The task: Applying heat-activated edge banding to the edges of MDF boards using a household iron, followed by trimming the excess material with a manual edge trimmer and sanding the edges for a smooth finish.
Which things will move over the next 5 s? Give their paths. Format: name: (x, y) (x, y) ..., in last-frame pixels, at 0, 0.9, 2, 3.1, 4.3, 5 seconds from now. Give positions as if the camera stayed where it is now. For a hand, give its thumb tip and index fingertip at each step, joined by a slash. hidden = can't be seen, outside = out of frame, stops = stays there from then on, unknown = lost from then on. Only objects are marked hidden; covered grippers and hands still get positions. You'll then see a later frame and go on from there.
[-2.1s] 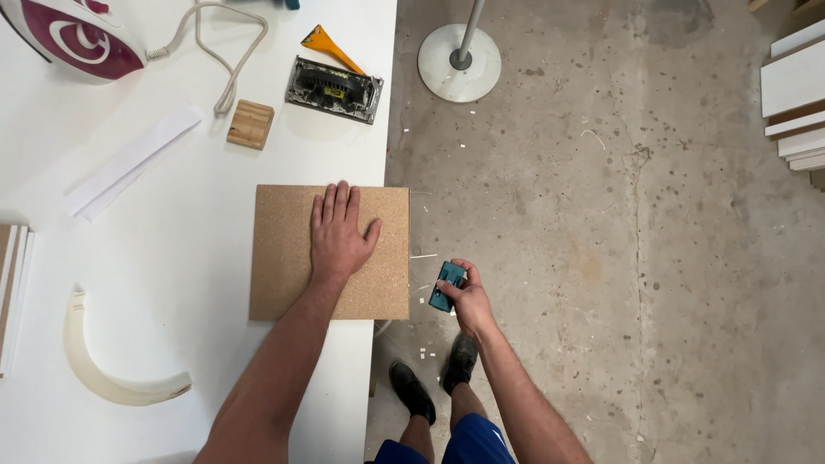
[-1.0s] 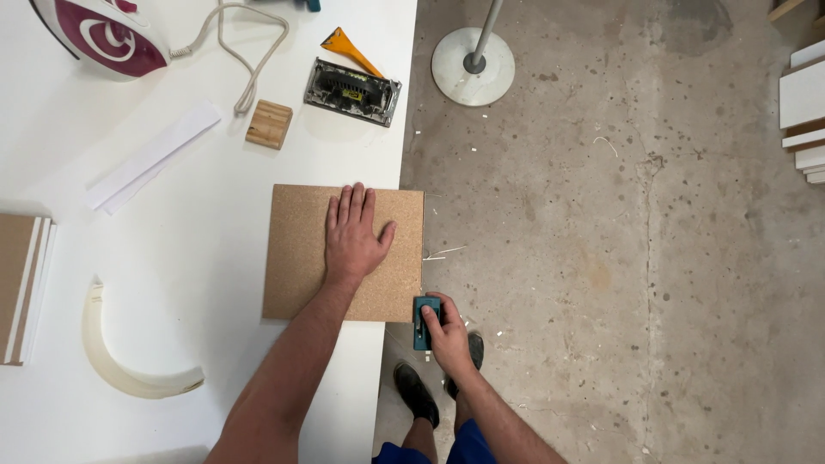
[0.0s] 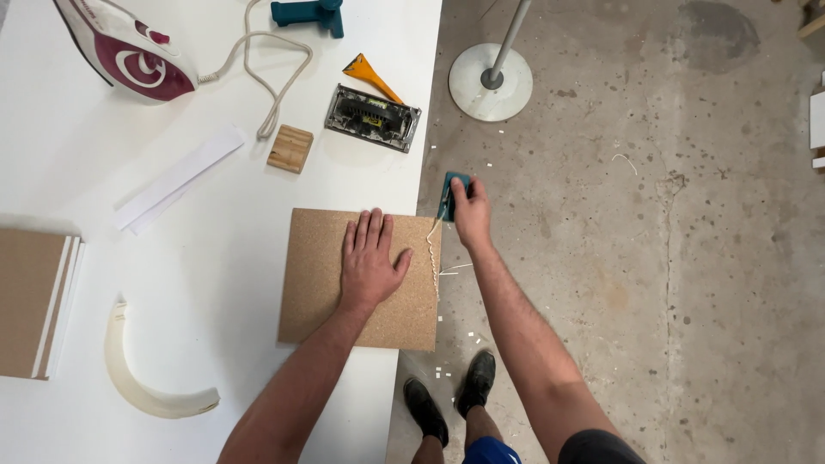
small teal edge trimmer: (454, 197) (483, 268) (445, 177) (346, 182) stops
black and metal hand sander: (373, 119) (373, 119) (373, 119) (448, 364) (430, 306) (431, 278)
left hand: (412, 252)/(390, 218) (411, 251)/(389, 218) (411, 254)/(389, 219) (402, 246)/(388, 217) (392, 242)/(392, 217) (387, 239)/(388, 217)
right hand: (458, 179)/(462, 177) (477, 249)/(485, 237) (431, 171)/(445, 153) (457, 353)/(463, 328) (438, 290)/(444, 267) (437, 269)/(445, 246)

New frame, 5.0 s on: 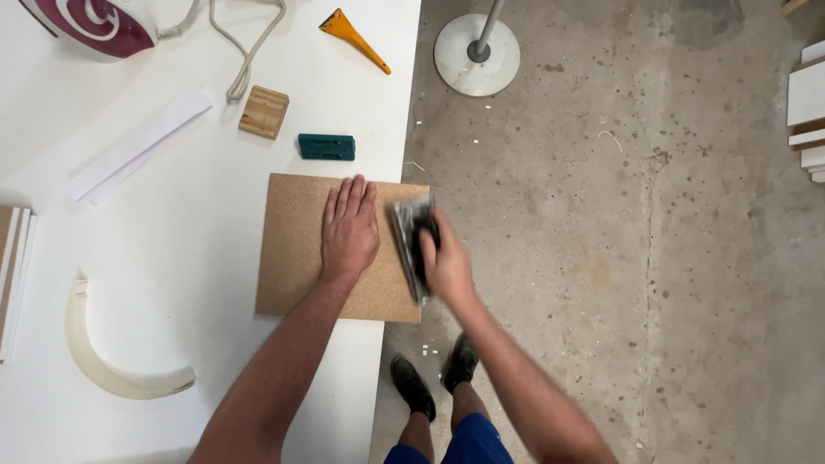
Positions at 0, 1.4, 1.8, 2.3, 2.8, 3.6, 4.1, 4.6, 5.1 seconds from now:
black and metal hand sander: (419, 247) (418, 295) (419, 252) (417, 303) (424, 331) (424, 289) (418, 316) (419, 355) (380, 96)
right hand: (425, 238)/(434, 214) (427, 280)/(433, 254) (421, 243)/(430, 219) (419, 289)/(426, 261) (432, 302)/(440, 279) (427, 272)/(438, 248) (418, 294)/(426, 267) (421, 345)/(430, 314) (374, 91)/(376, 72)

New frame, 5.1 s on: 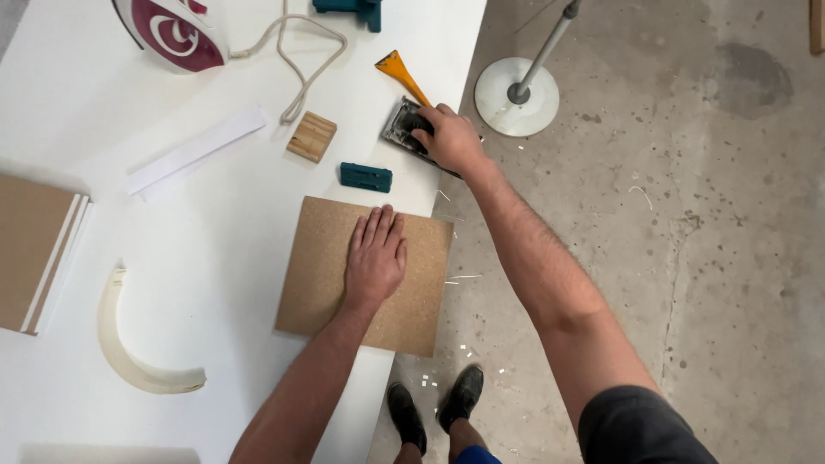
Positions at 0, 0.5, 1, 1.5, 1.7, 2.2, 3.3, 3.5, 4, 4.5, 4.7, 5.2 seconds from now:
square brown MDF board: (366, 276) (366, 275) (367, 273) (364, 274) (364, 277) (365, 277) (365, 275) (365, 276) (370, 305) (376, 301) (389, 276) (373, 318)
black and metal hand sander: (420, 135) (412, 155) stops
orange scraper: (402, 77) (408, 76) (428, 374) (427, 361) (434, 327) (452, 252) (449, 369) (467, 356) (457, 372) (504, 376) (497, 354) (484, 349)
left hand: (404, 241)/(401, 217) (409, 241)/(401, 213) (408, 242)/(401, 214) (407, 242)/(401, 216) (407, 242)/(402, 217) (407, 242)/(401, 217) (406, 243)/(401, 218) (405, 243)/(401, 220) (387, 376)/(403, 336) (411, 313)/(413, 294) (435, 255)/(418, 229) (416, 293)/(404, 250)
right hand: (416, 132)/(420, 114) (416, 85)/(415, 83) (430, 364)/(422, 367) (428, 349)/(419, 357) (435, 317)/(426, 324) (456, 239)/(449, 243) (425, 369)/(436, 366) (448, 341)/(449, 335) (436, 349)/(435, 352) (457, 354)/(478, 322) (452, 330)/(467, 312) (463, 325)/(472, 317)

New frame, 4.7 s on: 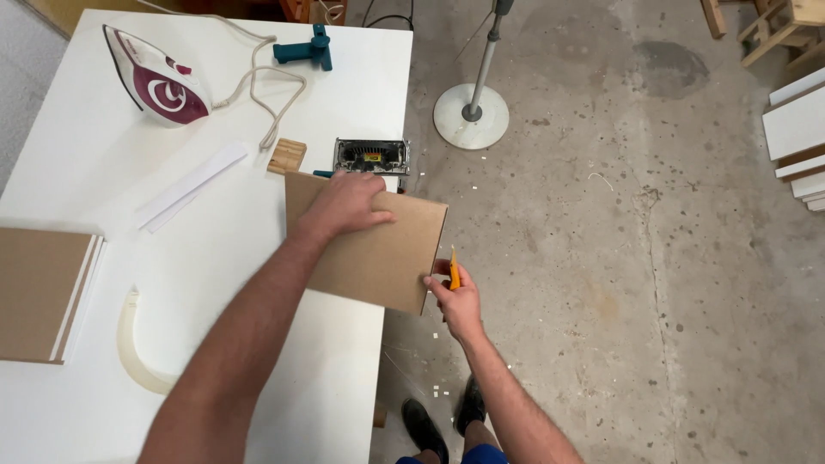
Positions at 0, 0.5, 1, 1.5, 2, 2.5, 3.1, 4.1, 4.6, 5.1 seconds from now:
square brown MDF board: (363, 244) (360, 293) (359, 296) (357, 292) (357, 290) (353, 274) stops
small teal edge trimmer: (325, 174) (325, 174) (325, 174) (325, 174) (333, 179) (441, 332) (426, 333) (464, 197) (430, 345) (428, 334)
orange scraper: (454, 276) (451, 286) (332, 209) (339, 201) stops
left hand: (396, 217)/(381, 203) (393, 264)/(377, 232) (393, 273)/(379, 243) (392, 269)/(376, 236) (393, 267)/(377, 235) (391, 254)/(376, 223) stops
right hand: (424, 281)/(435, 266) (437, 282)/(446, 279) (335, 223)/(336, 206) (371, 141)/(374, 126) (341, 190)/(332, 162) (442, 328)/(446, 326) (431, 328)/(431, 330) (466, 194)/(476, 199) (439, 334)/(440, 342) (430, 325)/(434, 333)

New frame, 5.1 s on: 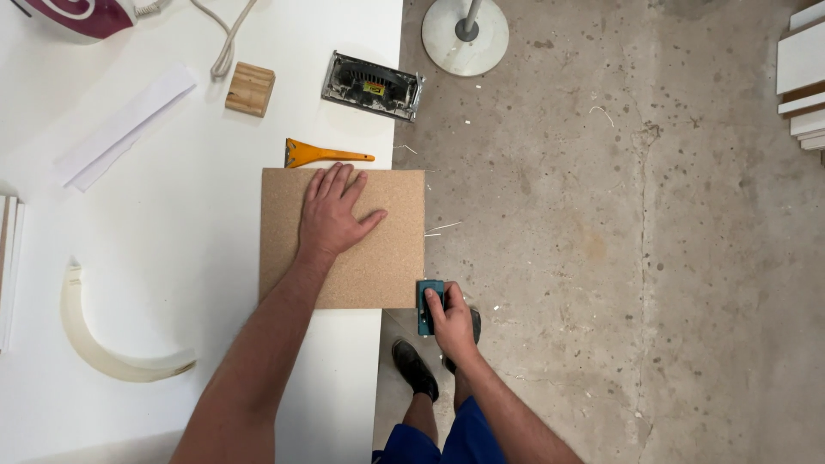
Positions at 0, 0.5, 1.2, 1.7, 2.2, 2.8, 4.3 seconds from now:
small teal edge trimmer: (431, 308) (430, 181) (480, 168) (473, 227) (494, 219) (493, 234) (343, 127)
right hand: (430, 294)/(433, 302) (424, 164)/(434, 178) (473, 169)/(485, 164) (465, 217)/(479, 221) (484, 223)/(503, 219) (495, 206)/(496, 223) (339, 137)/(335, 114)

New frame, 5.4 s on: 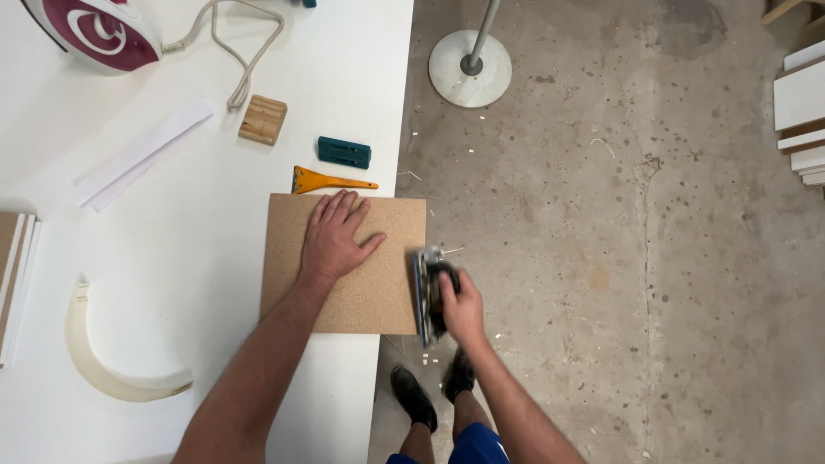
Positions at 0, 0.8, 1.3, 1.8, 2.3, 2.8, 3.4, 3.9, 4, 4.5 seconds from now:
black and metal hand sander: (433, 295) (423, 284) (419, 307) (413, 307) (420, 317) (420, 290) (413, 209) (407, 126) (387, 98) (366, 110)
left hand: (384, 235)/(368, 203) (381, 230)/(366, 201) (380, 227)/(366, 199) (376, 222)/(366, 200) (373, 222)/(366, 200) (373, 222)/(366, 200) (372, 222)/(365, 200) (371, 220)/(365, 199) (371, 218)/(365, 198) (372, 228)/(365, 208)
right hand: (442, 273)/(440, 276) (426, 265)/(435, 272) (420, 289)/(428, 293) (407, 292)/(420, 292) (423, 291)/(427, 291) (422, 271)/(426, 273) (410, 201)/(418, 206) (403, 109)/(416, 117) (379, 88)/(390, 90) (325, 184)/(325, 183)

